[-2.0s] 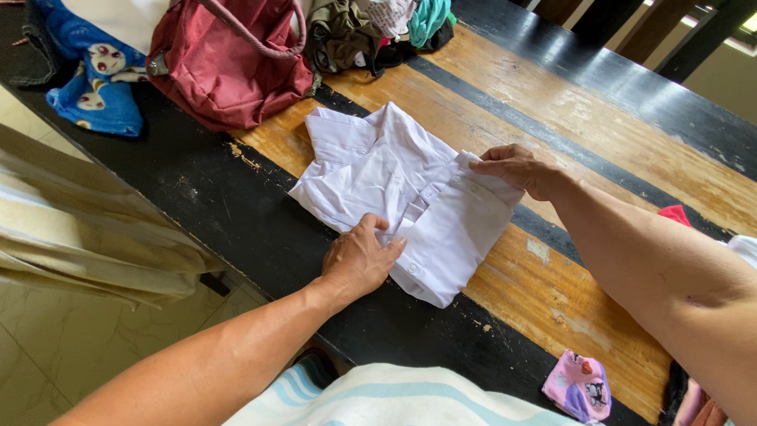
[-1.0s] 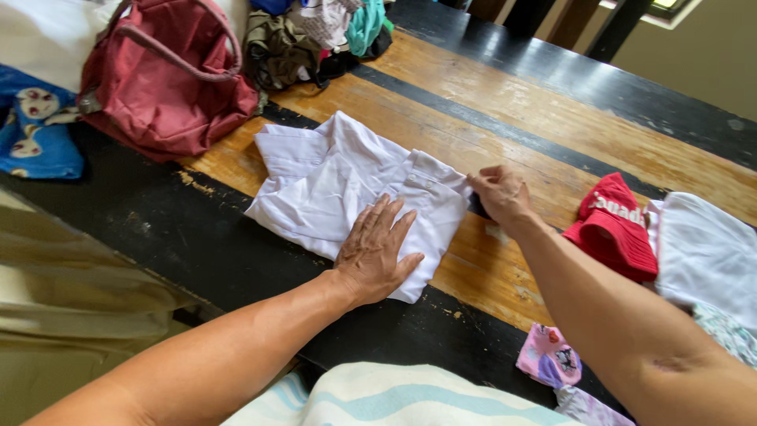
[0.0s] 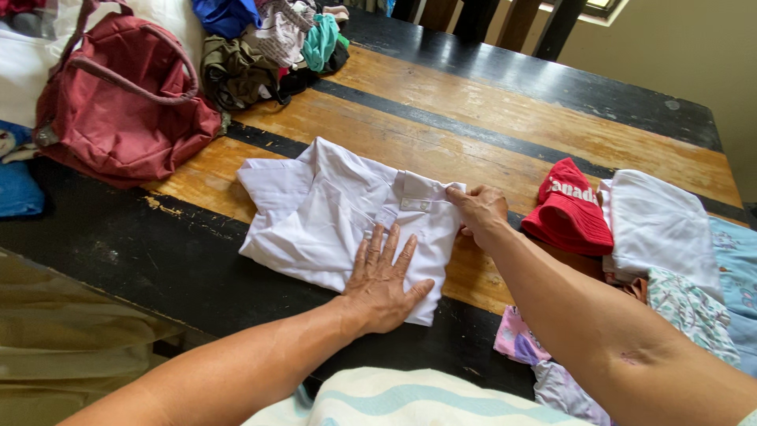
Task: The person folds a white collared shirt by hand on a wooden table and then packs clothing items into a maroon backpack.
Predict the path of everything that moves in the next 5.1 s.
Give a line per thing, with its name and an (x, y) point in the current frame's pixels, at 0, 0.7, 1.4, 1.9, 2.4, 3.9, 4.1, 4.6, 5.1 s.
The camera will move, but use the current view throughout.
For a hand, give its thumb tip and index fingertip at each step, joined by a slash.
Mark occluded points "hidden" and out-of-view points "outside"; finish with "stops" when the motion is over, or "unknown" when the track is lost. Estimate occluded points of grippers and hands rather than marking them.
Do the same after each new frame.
white collared shirt: (352, 227) (371, 249) (358, 248) (350, 250) (361, 242) (365, 236) (368, 233) (401, 244) (369, 221)
left hand: (430, 286)/(413, 236) (424, 202)/(407, 180) (422, 191)/(409, 189) (427, 214)/(435, 189) (415, 259)/(424, 193) (468, 339)/(433, 311) (462, 336)/(440, 308) (479, 319)/(460, 310) (404, 239)/(404, 256)
right hand: (449, 190)/(461, 206) (445, 264)/(460, 245) (370, 306)/(393, 281) (435, 241)/(448, 222) (418, 216)/(436, 194) (454, 215)/(463, 225) (463, 218)/(479, 222) (499, 220)/(505, 221) (436, 145)/(442, 148)

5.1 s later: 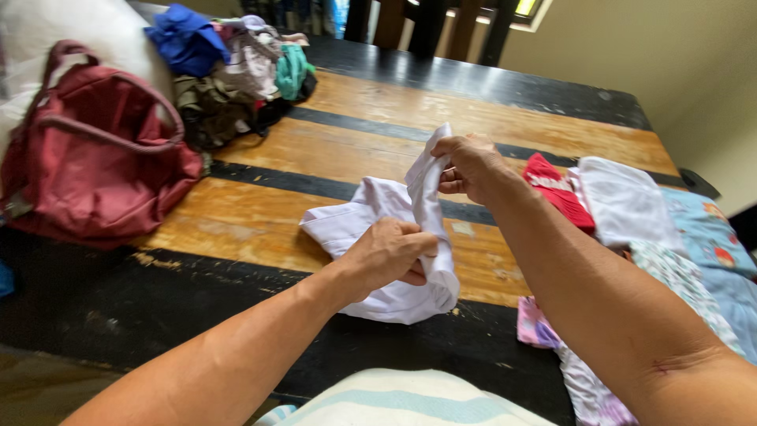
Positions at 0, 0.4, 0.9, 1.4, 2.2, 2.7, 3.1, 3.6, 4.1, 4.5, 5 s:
white collared shirt: (388, 231) (364, 254) (358, 244) (362, 239) (376, 244) (387, 246) (398, 254) stops
left hand: (436, 241)/(435, 258) (318, 258)/(329, 273) (330, 273)/(328, 274) (326, 266)/(322, 280) (348, 181)/(343, 183) (358, 226)/(360, 205) (377, 279)/(346, 281) (354, 194)/(347, 195) (342, 195)/(327, 193) (334, 270)/(311, 283) (333, 264)/(332, 279)
right hand: (435, 150)/(439, 152) (334, 176)/(344, 179) (399, 192)/(415, 176) (386, 288)/(407, 286) (404, 311)/(422, 293) (431, 298)/(434, 294) (466, 226)/(470, 227) (473, 220)/(476, 231) (479, 224)/(484, 238) (463, 292)/(471, 311) (476, 291)/(475, 299)

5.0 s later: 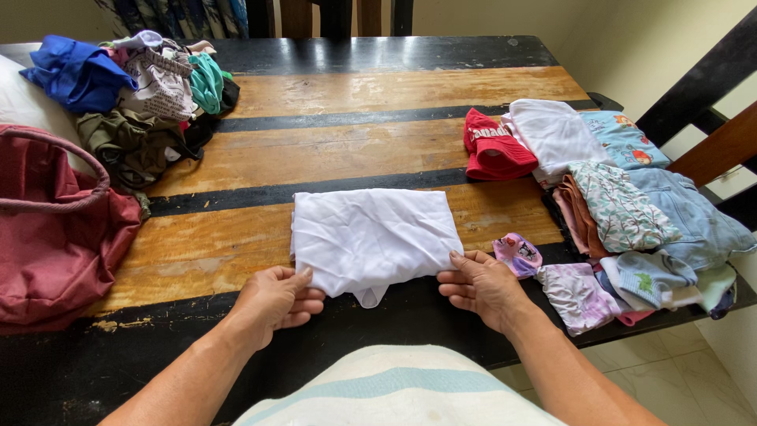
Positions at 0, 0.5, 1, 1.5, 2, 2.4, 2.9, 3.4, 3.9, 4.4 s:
white collared shirt: (375, 243) (377, 243) (380, 248) (381, 250) (376, 247) (372, 248) (374, 251) (378, 260) (386, 261) (388, 264)
left hand: (310, 270)/(314, 284) (305, 263)/(305, 278) (301, 272)/(288, 279) (391, 246)/(386, 206) (387, 259)/(369, 207) (359, 246)/(335, 196) (359, 247)/(329, 202) (353, 251)/(313, 208) (330, 264)/(301, 265) (326, 265)/(308, 258)
right hand: (454, 254)/(455, 261) (458, 253)/(457, 264) (447, 275)/(458, 284) (395, 228)/(393, 208) (387, 246)/(402, 210) (386, 250)/(409, 211) (391, 253)/(411, 213) (403, 248)/(421, 212) (439, 256)/(460, 269) (438, 268)/(455, 268)

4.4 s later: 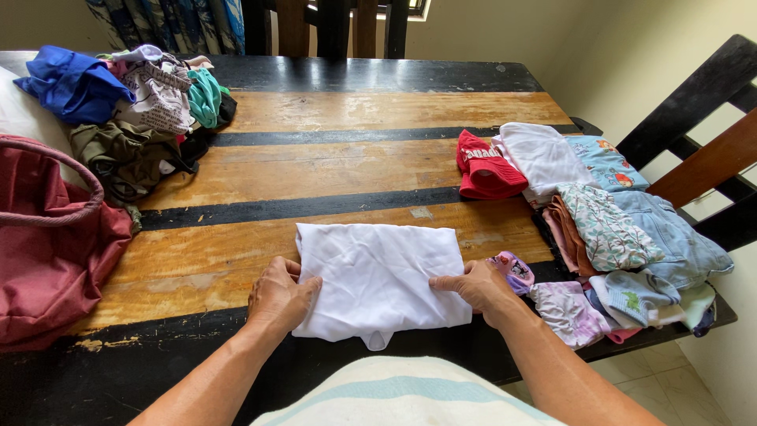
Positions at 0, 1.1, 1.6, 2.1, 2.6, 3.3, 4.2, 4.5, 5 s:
white collared shirt: (381, 280) (376, 266) (376, 262) (381, 273) (380, 276) (379, 273) (404, 196) (402, 193) (401, 170)
left hand: (319, 281)/(301, 274) (393, 326)/(341, 252) (370, 328)/(337, 242) (357, 340)/(344, 247) (352, 343)/(343, 249) (349, 260)/(309, 231) (392, 245)/(353, 190) (404, 246)/(376, 190) (402, 208)/(376, 168)
right hand: (431, 284)/(447, 285) (427, 249)/(439, 233) (394, 240)/(409, 239) (395, 248)/(393, 253) (393, 256)/(387, 245) (400, 256)/(389, 237) (425, 177)/(421, 156) (431, 201)/(438, 162) (416, 203)/(414, 181)

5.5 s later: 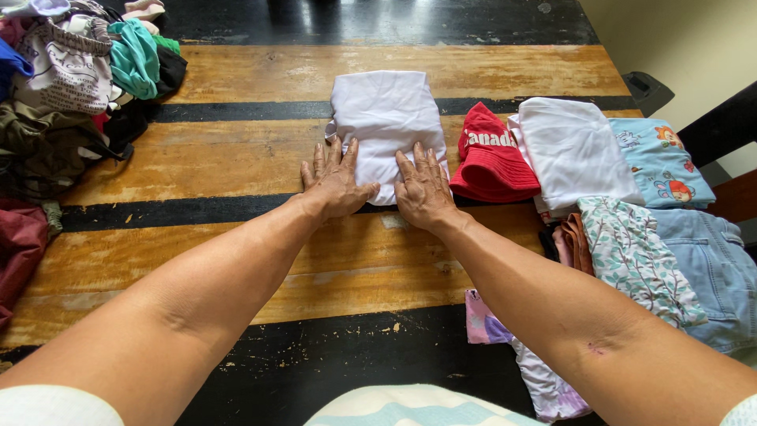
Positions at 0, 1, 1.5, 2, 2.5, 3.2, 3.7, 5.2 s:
white collared shirt: (387, 135) (391, 136) (394, 129) (389, 131) (385, 150) stops
maroon backpack: (18, 251) (18, 251) (18, 251) (18, 251) (18, 251) (18, 251) (18, 251) (240, 235)
left hand: (377, 188)/(352, 138) (396, 193)/(365, 138) (392, 198)/(362, 145) (389, 201)/(359, 150) (348, 239)/(315, 181) (136, 295)/(69, 242) outside (75, 266)/(37, 255)
right hand: (399, 181)/(400, 153) (401, 193)/(406, 155) (396, 191)/(401, 156) (396, 194)/(400, 160) (387, 218)/(396, 178) (152, 256)/(160, 204) (6, 236)/(21, 193) (155, 243)/(198, 232)

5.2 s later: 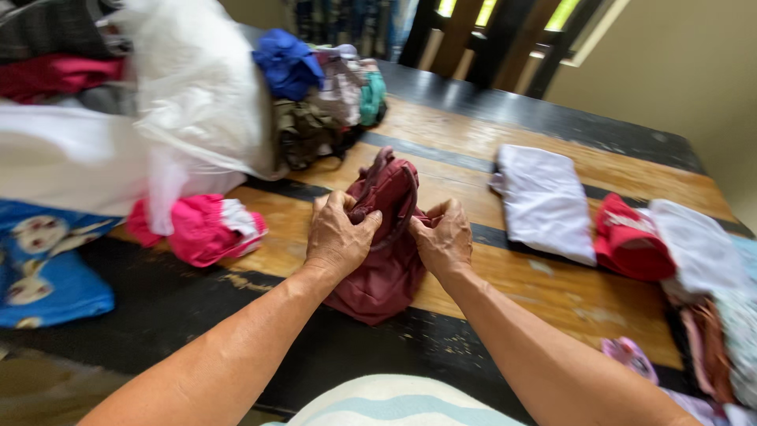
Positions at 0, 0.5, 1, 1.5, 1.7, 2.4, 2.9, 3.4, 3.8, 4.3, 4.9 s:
maroon backpack: (378, 243) (500, 276) (522, 267) (517, 286) (496, 289) (441, 230) (450, 216) (470, 229) (474, 236) (457, 225) (453, 232)
small olive green garment: (328, 162) (328, 162) (451, 235) (450, 231) (415, 220) (377, 211) stops
brown textured pouch: hidden hidden hidden hidden hidden hidden (489, 246) (489, 246) (508, 267) (540, 261) (499, 274)
left hand: (381, 214)/(352, 201) (512, 222)/(531, 241) (517, 265)/(510, 251) (461, 283)/(454, 252) (432, 263)/(414, 228) (466, 295)/(447, 234) (434, 195)/(429, 212) (476, 219)/(472, 227) (494, 232)/(483, 233) (467, 208)/(466, 215) (471, 218)/(471, 219)
right hand: (406, 218)/(433, 220) (589, 247)/(530, 264) (589, 284)/(581, 269) (580, 310)/(573, 295) (557, 311)/(557, 309) (461, 254)/(452, 260) (491, 269)/(490, 273) (548, 268)/(590, 247) (495, 268)/(506, 271) (560, 256)/(561, 252) (513, 271)/(509, 257)

